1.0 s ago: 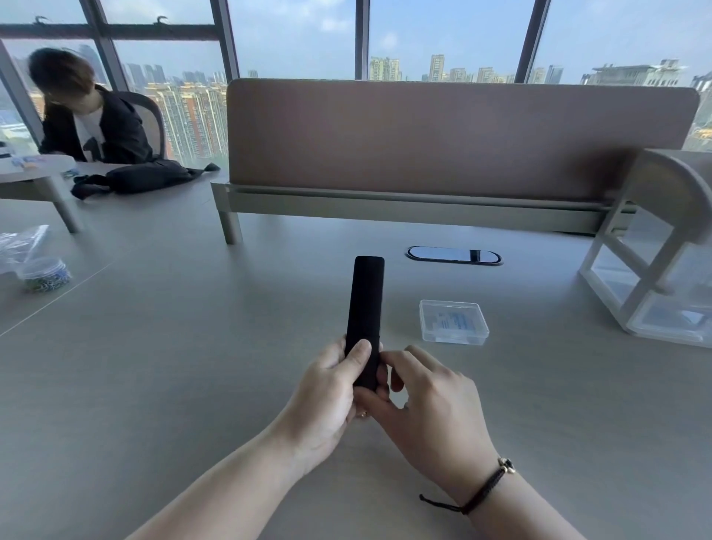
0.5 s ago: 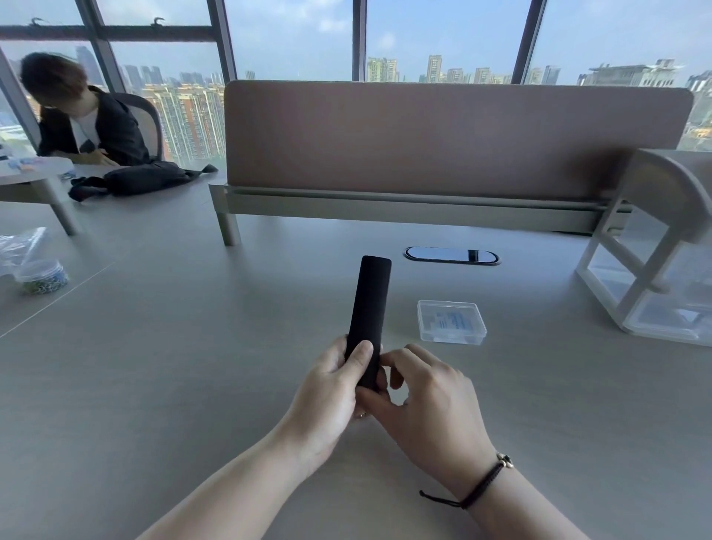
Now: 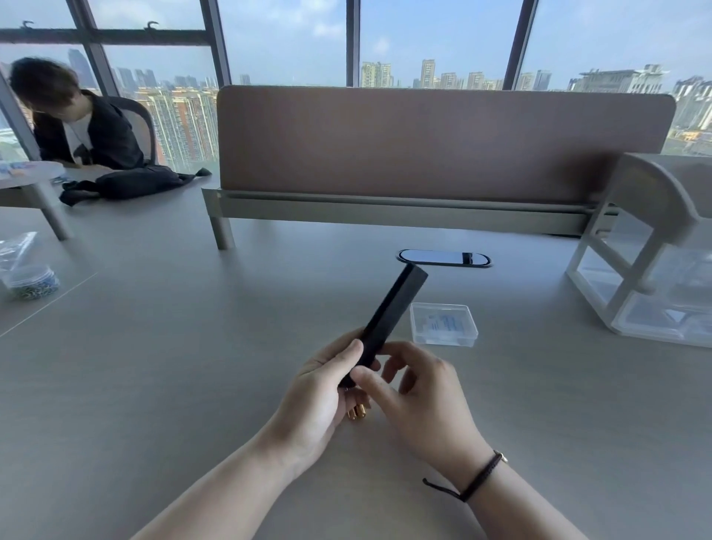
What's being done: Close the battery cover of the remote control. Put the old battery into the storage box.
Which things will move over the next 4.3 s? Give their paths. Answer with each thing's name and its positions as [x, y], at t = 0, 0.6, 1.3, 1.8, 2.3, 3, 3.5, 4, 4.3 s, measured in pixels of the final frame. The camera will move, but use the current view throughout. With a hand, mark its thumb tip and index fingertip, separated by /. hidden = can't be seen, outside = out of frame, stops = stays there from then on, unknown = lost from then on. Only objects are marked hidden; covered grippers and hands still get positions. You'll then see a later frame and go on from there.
black remote control: [382, 324] [312, 322] [279, 357] stops
pair of black and gold batteries: [356, 410] [356, 410] [356, 410] [351, 388] [347, 370] [346, 377] [349, 387] [356, 350] [388, 387]
small clear plastic storage box: [443, 324] [443, 324] [443, 324] [419, 340] [394, 358] [392, 374] [405, 391] [397, 396] [402, 398]
left hand: [362, 344]/[389, 341] [316, 335]/[310, 334] [351, 368]/[313, 356] [364, 368]/[362, 365] [386, 372]/[367, 318] [381, 399]/[369, 348] [385, 415]/[380, 362] [405, 352]/[365, 359] [417, 390]/[400, 379]
right hand: [355, 372]/[366, 358] [369, 365]/[373, 348] [425, 346]/[446, 319] [408, 367]/[423, 344] [387, 374]/[392, 346] [383, 393]/[387, 365] [425, 331]/[422, 353] [414, 337]/[421, 356] [411, 338]/[418, 358]

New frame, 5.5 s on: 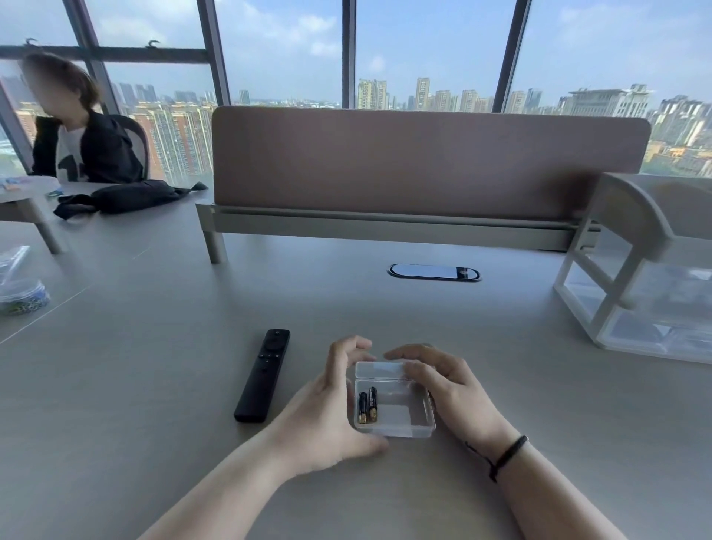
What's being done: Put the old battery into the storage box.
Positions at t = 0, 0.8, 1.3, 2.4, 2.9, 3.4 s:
small clear plastic storage box: [393, 403] [386, 390] [386, 387] [394, 391] [395, 386] [372, 341]
left hand: [394, 447]/[373, 346] [382, 419]/[368, 398] [382, 418]/[369, 371] [401, 398]/[387, 368] [401, 394]/[386, 363] [367, 346]/[360, 315]
right hand: [405, 366]/[384, 364] [383, 414]/[387, 400] [381, 419]/[389, 349] [434, 375]/[437, 373] [396, 412]/[410, 377] [385, 374]/[387, 330]

